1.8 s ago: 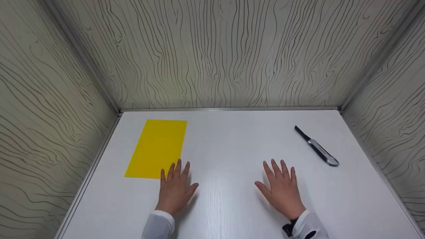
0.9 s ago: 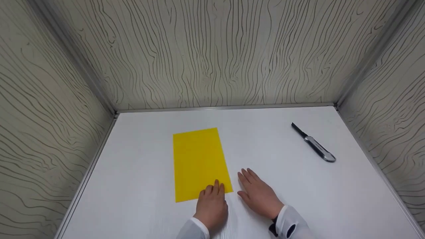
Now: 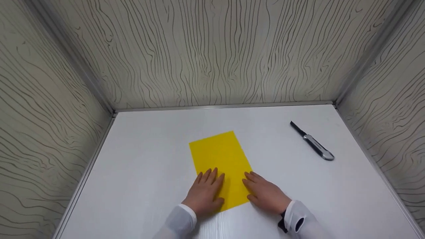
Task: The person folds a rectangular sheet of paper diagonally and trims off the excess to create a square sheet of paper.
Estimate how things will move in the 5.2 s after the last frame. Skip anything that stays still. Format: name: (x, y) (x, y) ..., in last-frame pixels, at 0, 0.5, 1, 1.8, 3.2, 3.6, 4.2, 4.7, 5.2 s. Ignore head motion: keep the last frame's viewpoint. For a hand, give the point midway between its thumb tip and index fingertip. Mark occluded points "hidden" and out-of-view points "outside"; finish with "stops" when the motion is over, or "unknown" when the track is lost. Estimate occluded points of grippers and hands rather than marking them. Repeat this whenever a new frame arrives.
yellow sheet of paper: (222, 170) (226, 168) (232, 172) (231, 173) (224, 165) stops
left hand: (230, 192) (233, 195) (241, 198) (234, 194) (222, 188) (221, 184) (220, 179) (221, 174) (221, 172)
right hand: (249, 193) (247, 193) (251, 200) (253, 199) (270, 181) (271, 182) (270, 184) stops

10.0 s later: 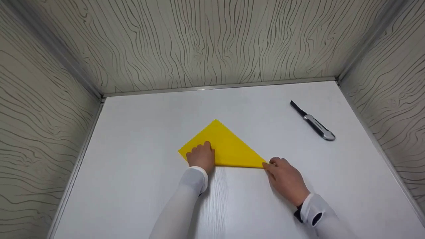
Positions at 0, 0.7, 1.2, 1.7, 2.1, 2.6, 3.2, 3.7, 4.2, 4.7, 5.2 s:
left hand: (217, 155) (217, 155) (231, 150) (243, 175) (238, 178) (239, 179) (237, 179) (235, 181) (235, 182) (232, 181) (231, 181)
right hand: (269, 174) (268, 174) (268, 175) (267, 175) (267, 174) (264, 175) (234, 179) (233, 180) (233, 181) (232, 181) (229, 181)

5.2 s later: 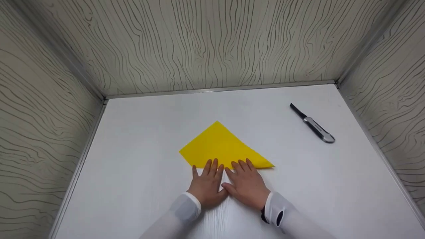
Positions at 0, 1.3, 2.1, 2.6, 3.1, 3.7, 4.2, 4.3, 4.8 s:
right hand: (229, 182) (238, 183) (239, 184) (239, 183) (245, 182) (263, 181) (275, 181) (278, 181) (279, 182)

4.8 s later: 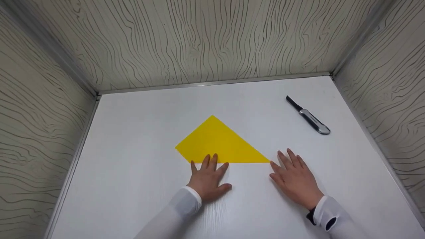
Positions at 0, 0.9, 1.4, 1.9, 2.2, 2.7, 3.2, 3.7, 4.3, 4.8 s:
yellow sheet of paper: (218, 143) (219, 144) (220, 144) (229, 146) (237, 152) (239, 154) (239, 154) (239, 154) (237, 154) (240, 150)
left hand: (234, 179) (228, 178) (221, 176) (229, 175) (233, 176) stops
right hand: (276, 174) (276, 174) (275, 173) (268, 159) (261, 149) (262, 147) (261, 148) (260, 146) (254, 147) (258, 143)

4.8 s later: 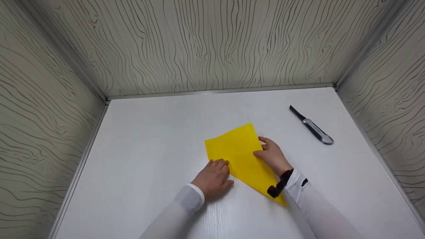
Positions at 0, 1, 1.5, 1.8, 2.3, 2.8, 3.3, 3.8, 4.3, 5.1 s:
yellow sheet of paper: (243, 157) (243, 139) (238, 138) (241, 139) (243, 143) (243, 143) (243, 148) (243, 152) stops
left hand: (237, 181) (218, 146) (215, 144) (215, 146) (216, 149) (214, 148) (214, 145) (213, 145) stops
right hand: (261, 151) (267, 138) (266, 141) (270, 141) stops

